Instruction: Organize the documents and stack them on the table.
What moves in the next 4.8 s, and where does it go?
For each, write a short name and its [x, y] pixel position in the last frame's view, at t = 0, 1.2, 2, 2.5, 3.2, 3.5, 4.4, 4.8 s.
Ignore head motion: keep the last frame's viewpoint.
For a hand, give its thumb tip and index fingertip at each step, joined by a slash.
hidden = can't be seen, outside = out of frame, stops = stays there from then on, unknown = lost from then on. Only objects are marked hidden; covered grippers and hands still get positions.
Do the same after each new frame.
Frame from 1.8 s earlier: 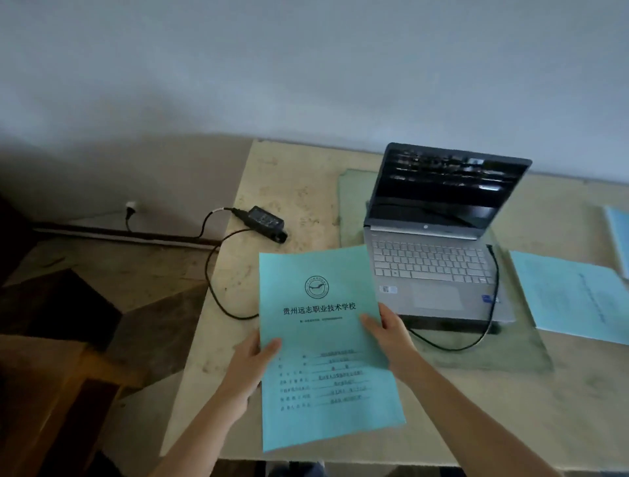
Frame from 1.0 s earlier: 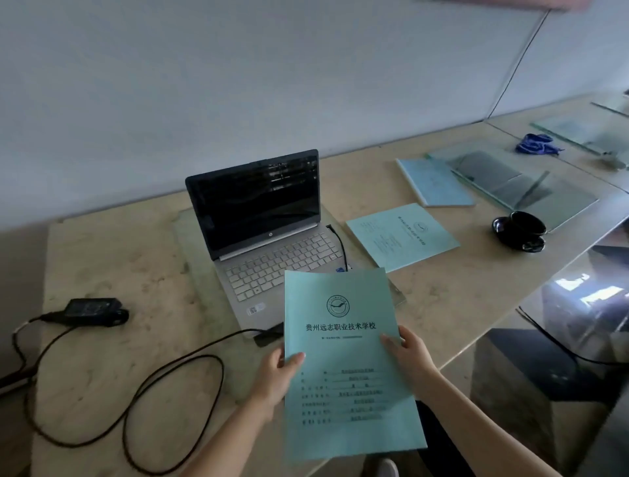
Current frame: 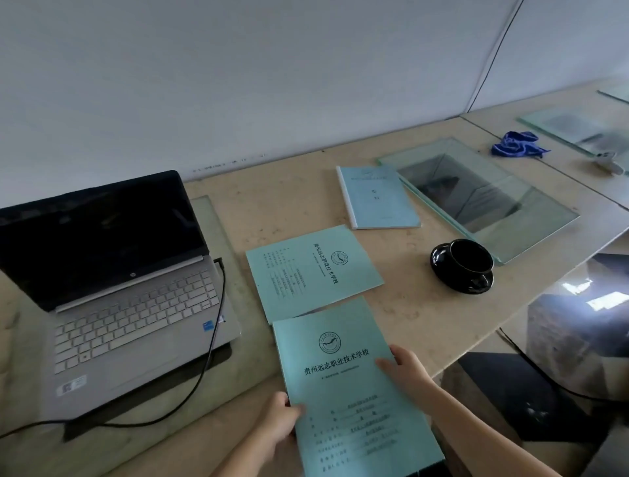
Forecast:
green booklet: [348, 391] [335, 344] [335, 346] stops
green booklet: [313, 271] [313, 271] [313, 271] [313, 271] [290, 234] [292, 230] [330, 213] [347, 282]
left hand: [308, 404]/[300, 405] [312, 333]/[303, 336] [310, 325]/[295, 316] [278, 232]/[270, 226] [279, 215]/[264, 206] [277, 209]/[276, 207] [312, 203]/[308, 187] [309, 287]/[303, 273]
right hand: [378, 359]/[373, 360] [364, 295]/[364, 286] [361, 296]/[366, 279] [351, 242]/[348, 248] [340, 241]/[334, 243] [340, 244]/[334, 246] [350, 225]/[341, 228] [365, 277]/[363, 279]

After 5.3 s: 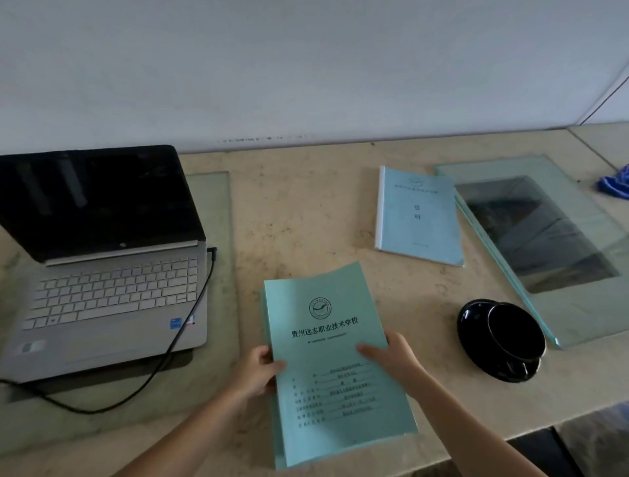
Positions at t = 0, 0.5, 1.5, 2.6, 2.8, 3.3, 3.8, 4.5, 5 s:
green booklet: [334, 360] [331, 363] [329, 365] [322, 329] [321, 330] [305, 330] stops
left hand: [287, 360]/[278, 352] [281, 365]/[275, 363] [273, 362]/[263, 374] [271, 320]/[263, 328] [272, 321]/[261, 328] [359, 228]/[347, 225] [394, 201]/[377, 196] [397, 205]/[387, 205] [404, 205]/[394, 188]
right hand: [357, 347]/[360, 345] [365, 349]/[365, 340] [375, 346]/[373, 341] [372, 316]/[359, 309] [372, 316]/[358, 311] [435, 235]/[440, 236] [468, 219]/[466, 219] [458, 218]/[460, 216] [450, 217]/[453, 222]

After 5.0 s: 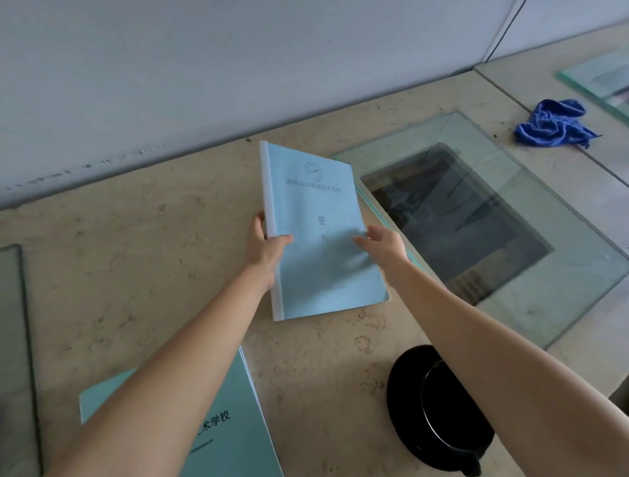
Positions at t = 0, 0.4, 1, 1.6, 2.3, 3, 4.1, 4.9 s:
blue booklet with white spine: [319, 232] [268, 265] outside outside outside outside [65, 425] [89, 327]
left hand: [290, 239]/[274, 215] [238, 279]/[219, 238] outside/[60, 473] outside outside outside outside [13, 360]/[16, 351]
right hand: [356, 237]/[364, 237] [303, 252]/[298, 264] [218, 420]/[231, 397] [241, 450]/[254, 422] [258, 430]/[259, 424] [257, 427]/[251, 412] [159, 366]/[157, 328] [161, 293]/[143, 266]

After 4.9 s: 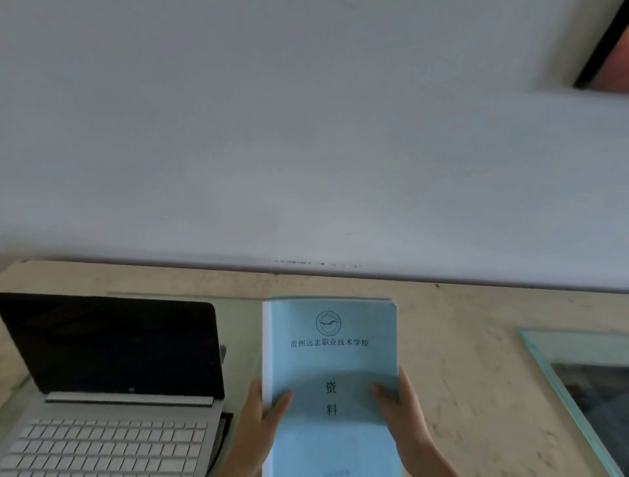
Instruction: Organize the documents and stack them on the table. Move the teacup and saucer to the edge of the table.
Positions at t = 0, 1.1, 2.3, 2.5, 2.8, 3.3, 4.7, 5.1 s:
blue booklet with white spine: [331, 395] [321, 316] [318, 298] stops
left hand: [295, 395]/[283, 385] [297, 302]/[282, 300] [337, 305]/[310, 286] [397, 322]/[373, 294] outside/[509, 420] outside outside outside
right hand: [372, 393]/[371, 364] [352, 304]/[349, 300] [384, 297]/[391, 292] [464, 330]/[472, 330] outside outside outside outside

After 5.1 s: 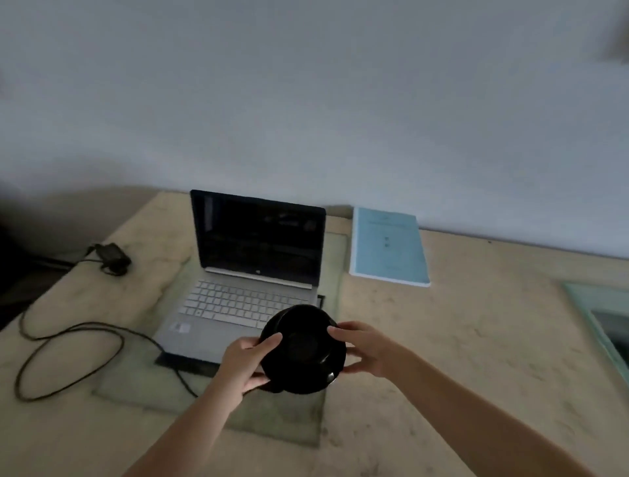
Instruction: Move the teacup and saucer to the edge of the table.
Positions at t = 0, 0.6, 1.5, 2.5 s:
black teacup and saucer: [302, 348] [148, 286] [179, 214] [186, 208]
left hand: [281, 337]/[274, 345] [91, 257]/[97, 270] [143, 188]/[145, 195] [156, 186]/[161, 196]
right hand: [326, 331]/[328, 331] [134, 257]/[151, 264] [172, 188]/[171, 195] [183, 182]/[182, 189]

